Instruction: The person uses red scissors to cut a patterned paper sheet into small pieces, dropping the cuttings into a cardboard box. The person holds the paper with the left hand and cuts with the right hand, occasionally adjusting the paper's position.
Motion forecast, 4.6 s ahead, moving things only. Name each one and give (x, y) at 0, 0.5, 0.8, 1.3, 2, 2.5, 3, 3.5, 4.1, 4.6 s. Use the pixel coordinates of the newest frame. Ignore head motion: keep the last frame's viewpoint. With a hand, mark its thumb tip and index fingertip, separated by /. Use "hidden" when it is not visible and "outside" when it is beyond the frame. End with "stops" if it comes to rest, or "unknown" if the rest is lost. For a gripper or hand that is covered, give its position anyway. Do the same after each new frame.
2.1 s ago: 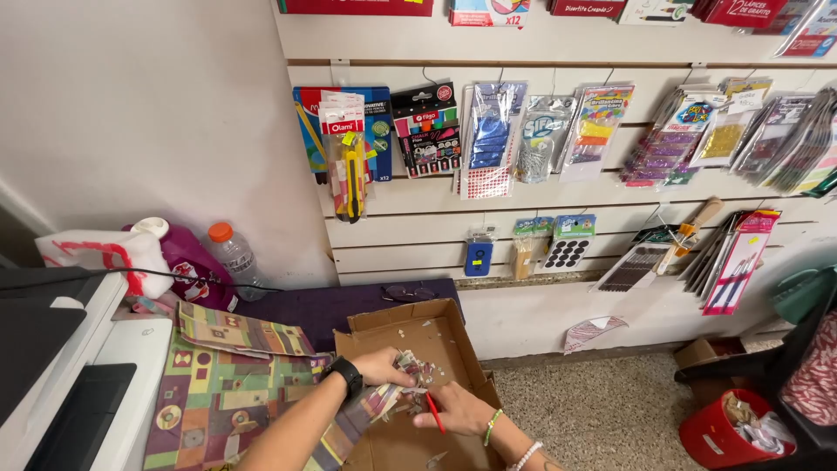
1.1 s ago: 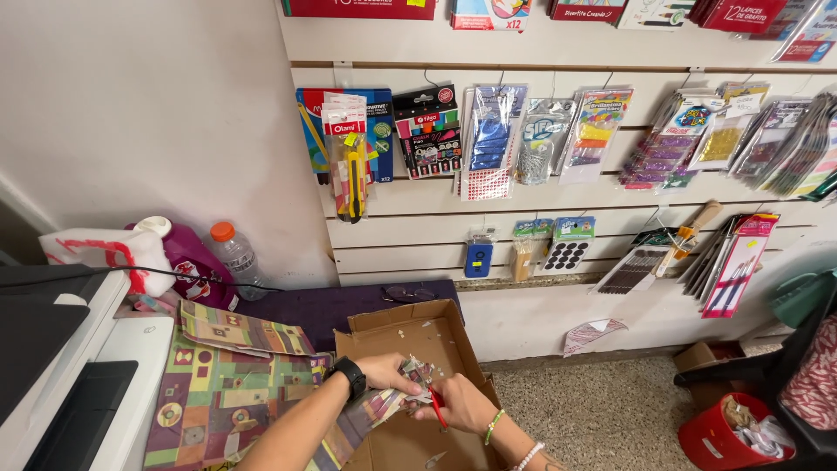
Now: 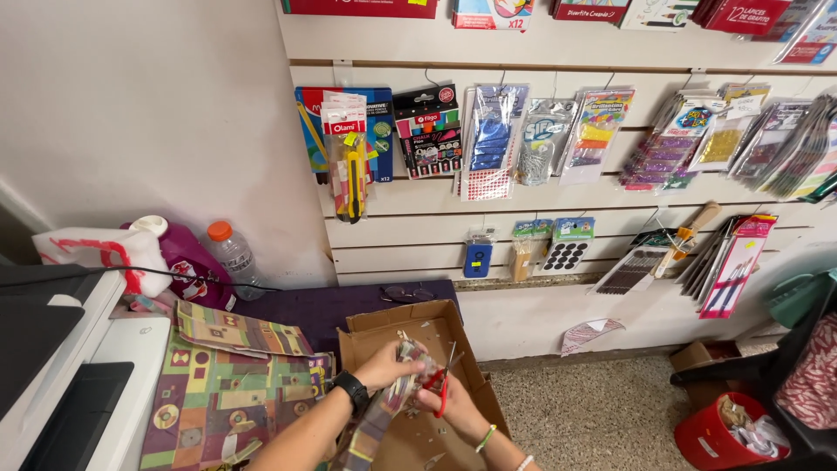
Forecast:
red scissors: (445, 382) (426, 379) (446, 365) (438, 368) (436, 371) (445, 412) (445, 387) (434, 390) (447, 373) (438, 402)
folded patterned paper strip with fringed end: (382, 409) (390, 405) (402, 390) (404, 396) (376, 402) (381, 399) (386, 401) (381, 398) (385, 410) (364, 414)
left hand: (428, 364)/(427, 354) (428, 360)/(394, 311) (360, 336)/(347, 311) (395, 373)/(407, 382) (409, 375)/(405, 348) (416, 364)/(385, 338) (422, 376)/(423, 367) (419, 361)/(425, 354) (415, 371)/(417, 368) (406, 382)/(413, 378)
right hand: (416, 393)/(414, 374) (394, 383)/(404, 390) (412, 365)/(422, 365) (407, 377)/(413, 368) (405, 377)/(412, 355) (430, 436)/(444, 418) (419, 403)/(451, 400) (434, 382)/(417, 407) (444, 363)/(431, 391) (419, 419)/(433, 411)

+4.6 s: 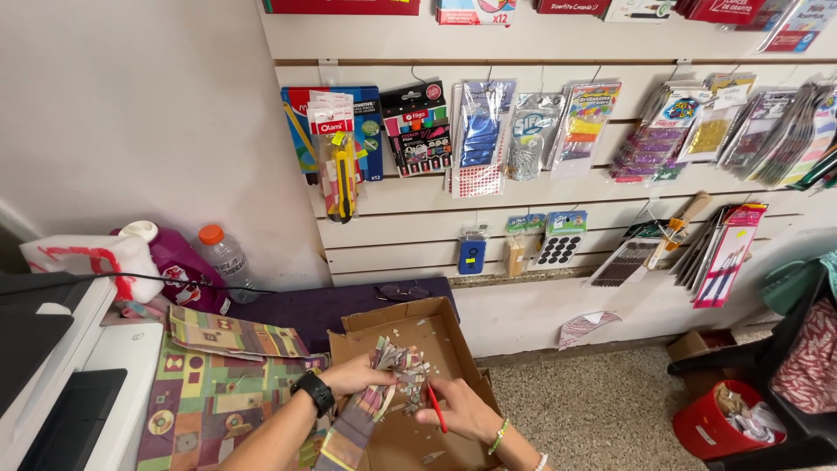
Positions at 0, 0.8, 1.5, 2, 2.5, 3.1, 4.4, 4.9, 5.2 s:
red scissors: (433, 399) (428, 400) (428, 405) (434, 404) (429, 411) (430, 413) (427, 420) (429, 406) (434, 403)
folded patterned paper strip with fringed end: (360, 413) (352, 415) (351, 422) (349, 424) (349, 429) (352, 429) (373, 413) (384, 411) (381, 412)
left hand: (401, 380)/(408, 376) (396, 388)/(398, 388) (400, 397)/(404, 393) (396, 401)/(391, 387) (392, 420)/(402, 416) (397, 417)/(386, 392) (404, 381)/(405, 380) (412, 384)/(415, 383) (409, 382)/(413, 373)
right hand: (414, 417)/(429, 408) (407, 418)/(436, 410) (410, 431)/(429, 410) (418, 429)/(447, 415) (416, 444)/(441, 417) (415, 439)/(445, 423) (403, 443)/(421, 416) (410, 425)/(430, 420) (414, 419)/(443, 417)

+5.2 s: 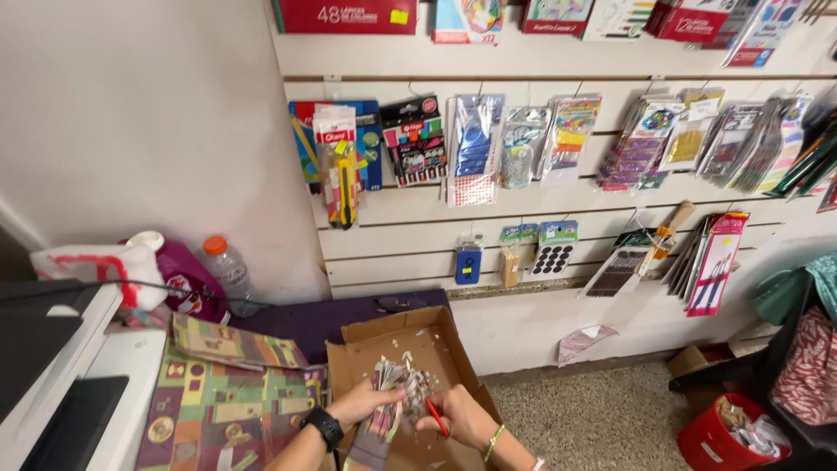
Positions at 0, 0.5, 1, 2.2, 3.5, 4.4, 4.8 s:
red scissors: (433, 411) (429, 415) (433, 419) (432, 424) (434, 417) (441, 427) (436, 426)
folded patterned paper strip with fringed end: (381, 424) (366, 432) (362, 434) (360, 449) (386, 432) (378, 442) (376, 445)
left hand: (408, 391)/(410, 383) (409, 412)/(403, 415) (408, 415)/(404, 418) (408, 444)/(398, 401) (418, 400)/(417, 400) (416, 408)/(418, 404) (416, 419)/(420, 413)
right hand: (414, 428)/(443, 425) (414, 441)/(436, 425) (419, 442)/(448, 430) (422, 462)/(442, 424) (416, 434)/(437, 424) (423, 447)/(450, 437) (415, 450)/(443, 433)

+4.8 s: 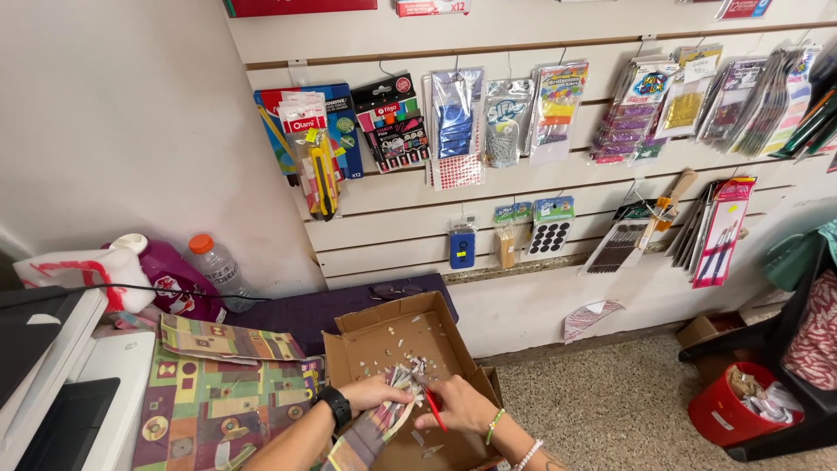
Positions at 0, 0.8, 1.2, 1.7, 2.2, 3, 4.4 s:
left hand: (413, 399)/(418, 393) (413, 407)/(413, 403) (408, 400)/(402, 391) (415, 400)/(401, 387) (415, 405)/(411, 389) (418, 415)/(398, 381) (416, 416)/(403, 389)

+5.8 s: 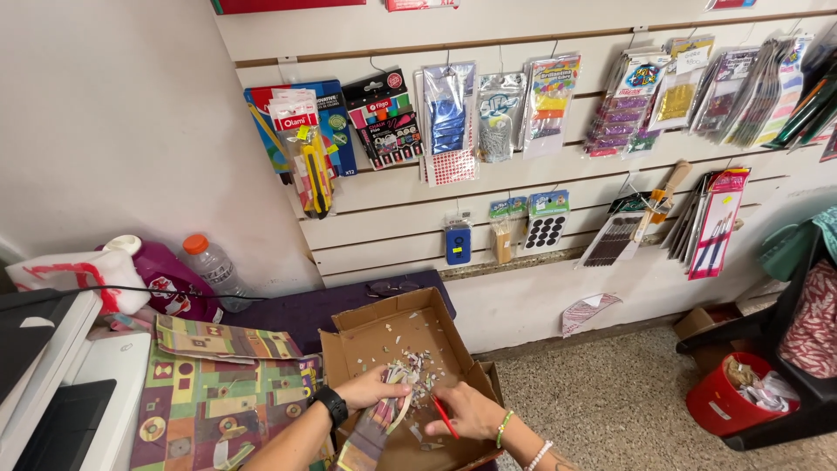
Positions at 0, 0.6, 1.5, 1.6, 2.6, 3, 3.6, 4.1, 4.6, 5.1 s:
red scissors: (441, 411) (437, 407) (434, 410) (433, 411) (444, 397) (439, 402) (446, 400) (440, 400) (439, 399) (442, 367)
folded patterned paper strip with fringed end: (378, 419) (378, 424) (373, 433) (373, 434) (383, 418) (386, 422) (385, 423) (384, 426) (377, 427) (388, 405)
left hand: (413, 388)/(406, 379) (419, 397)/(415, 392) (423, 407)/(399, 381) (423, 412)/(408, 409) (419, 386)/(415, 379) (424, 391)/(417, 390) (426, 394)/(418, 387) (428, 403)/(422, 411) (429, 403)/(415, 408) (423, 363)/(420, 364)
right hand: (424, 432)/(450, 413) (422, 431)/(451, 416) (420, 435)/(446, 417) (418, 440)/(445, 416) (427, 416)/(449, 403) (420, 430)/(449, 405) (432, 427)/(459, 409) (428, 425)/(455, 412) (428, 427)/(455, 406) (420, 383)/(428, 373)

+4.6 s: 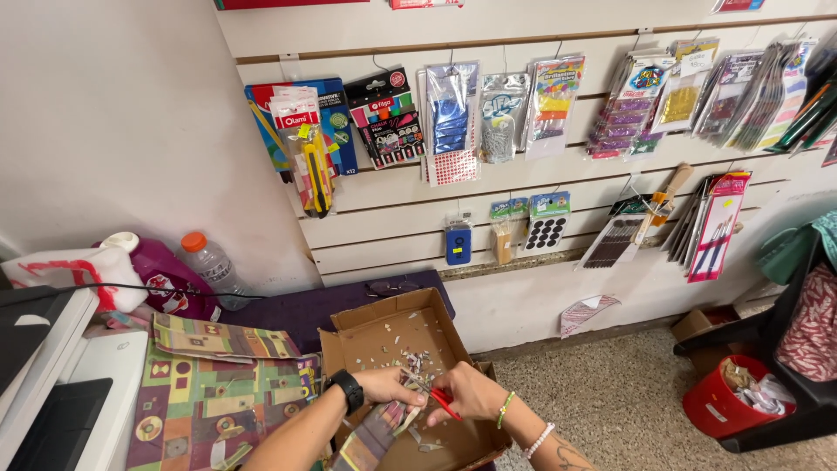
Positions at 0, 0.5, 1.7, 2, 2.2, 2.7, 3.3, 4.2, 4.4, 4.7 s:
red scissors: (438, 399) (442, 367) (434, 359) (426, 379) (422, 375) (427, 387) (417, 392) (421, 399) stops
folded patterned paper strip with fringed end: (375, 427) (387, 404) (365, 366) (352, 377) (349, 383) (339, 391) (343, 400) (350, 402) stops
left hand: (428, 403)/(414, 408) (422, 362)/(419, 364) (386, 334)/(381, 333) (387, 354)/(384, 347) (385, 367)/(385, 358) (372, 374)/(368, 365) (377, 389)/(377, 381) (388, 390)/(382, 381) stops
right hand: (427, 427)/(453, 406) (420, 383)/(427, 373) (411, 368)/(420, 370) (407, 400)/(432, 387) (403, 396)/(432, 384) (408, 406)/(435, 401) (397, 415)/(425, 400) (401, 422)/(431, 406) stops

